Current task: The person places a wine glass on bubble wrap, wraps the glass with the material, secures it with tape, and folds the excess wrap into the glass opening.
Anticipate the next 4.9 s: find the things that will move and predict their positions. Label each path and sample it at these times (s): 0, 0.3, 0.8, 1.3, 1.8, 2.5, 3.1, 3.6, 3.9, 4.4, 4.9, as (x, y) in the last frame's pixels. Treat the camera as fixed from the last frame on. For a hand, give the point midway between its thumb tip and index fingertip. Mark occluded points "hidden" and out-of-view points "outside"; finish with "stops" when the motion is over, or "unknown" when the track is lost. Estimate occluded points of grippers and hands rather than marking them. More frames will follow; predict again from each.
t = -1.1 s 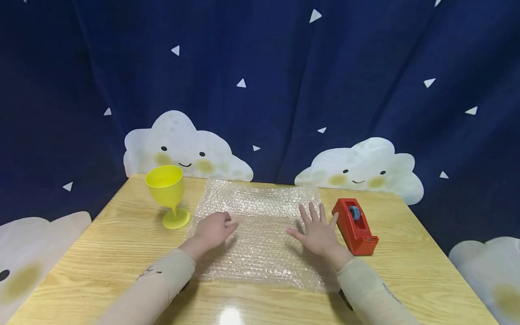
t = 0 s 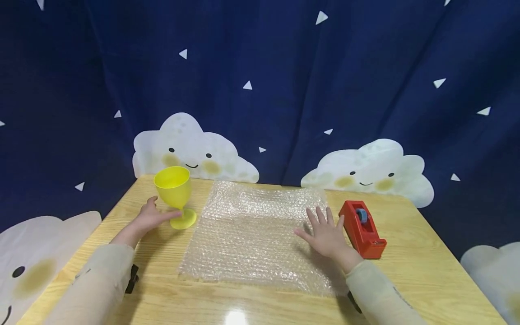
yellow plastic wine glass: (176, 197) (176, 197) (175, 195) (178, 188) (195, 182) (239, 190) (283, 209) (301, 220) (306, 225) stops
left hand: (171, 205) (179, 195) (178, 191) (181, 184) (199, 178) (244, 187) (285, 201) (306, 216) (312, 222) (314, 224) (309, 223)
right hand: (304, 219) (304, 219) (311, 218) (331, 240) (339, 255) (333, 250) stops

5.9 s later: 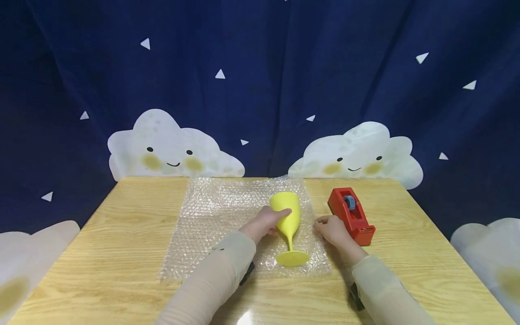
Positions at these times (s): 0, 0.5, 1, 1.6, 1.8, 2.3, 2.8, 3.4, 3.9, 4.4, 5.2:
yellow plastic wine glass: (287, 221) (287, 221) (286, 221) (283, 221) (282, 220) (280, 220) (275, 221) stops
left hand: (285, 213) (282, 211) (279, 210) (278, 211) (279, 210) (281, 214) (273, 213) (270, 214) (269, 215) (269, 216) (269, 210)
right hand: (317, 226) (315, 220) (307, 216) (300, 214) (301, 216) (297, 216) (299, 212) (298, 212) (290, 213) (286, 214) (284, 214)

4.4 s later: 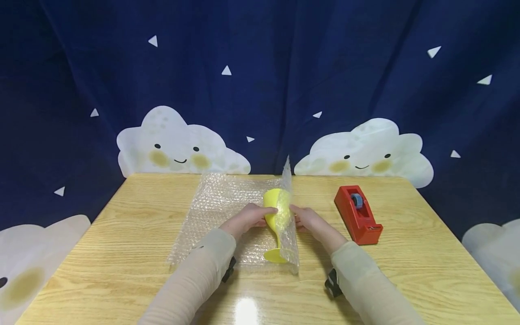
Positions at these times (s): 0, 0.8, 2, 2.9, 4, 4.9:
left hand: (275, 213) (276, 207) (271, 207) (271, 206) (263, 207) (262, 209)
right hand: (293, 211) (290, 211) (290, 206) (286, 209) (285, 209) (280, 210)

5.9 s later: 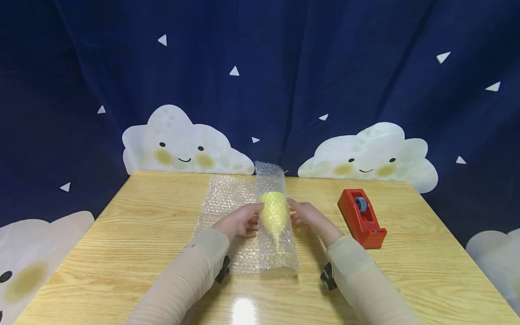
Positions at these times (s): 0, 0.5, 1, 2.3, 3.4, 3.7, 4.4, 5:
yellow plastic wine glass: (275, 219) (273, 221) (272, 221) (269, 221) (266, 221) stops
right hand: (292, 206) (285, 211) (284, 213) (284, 211) (277, 213) (275, 214) stops

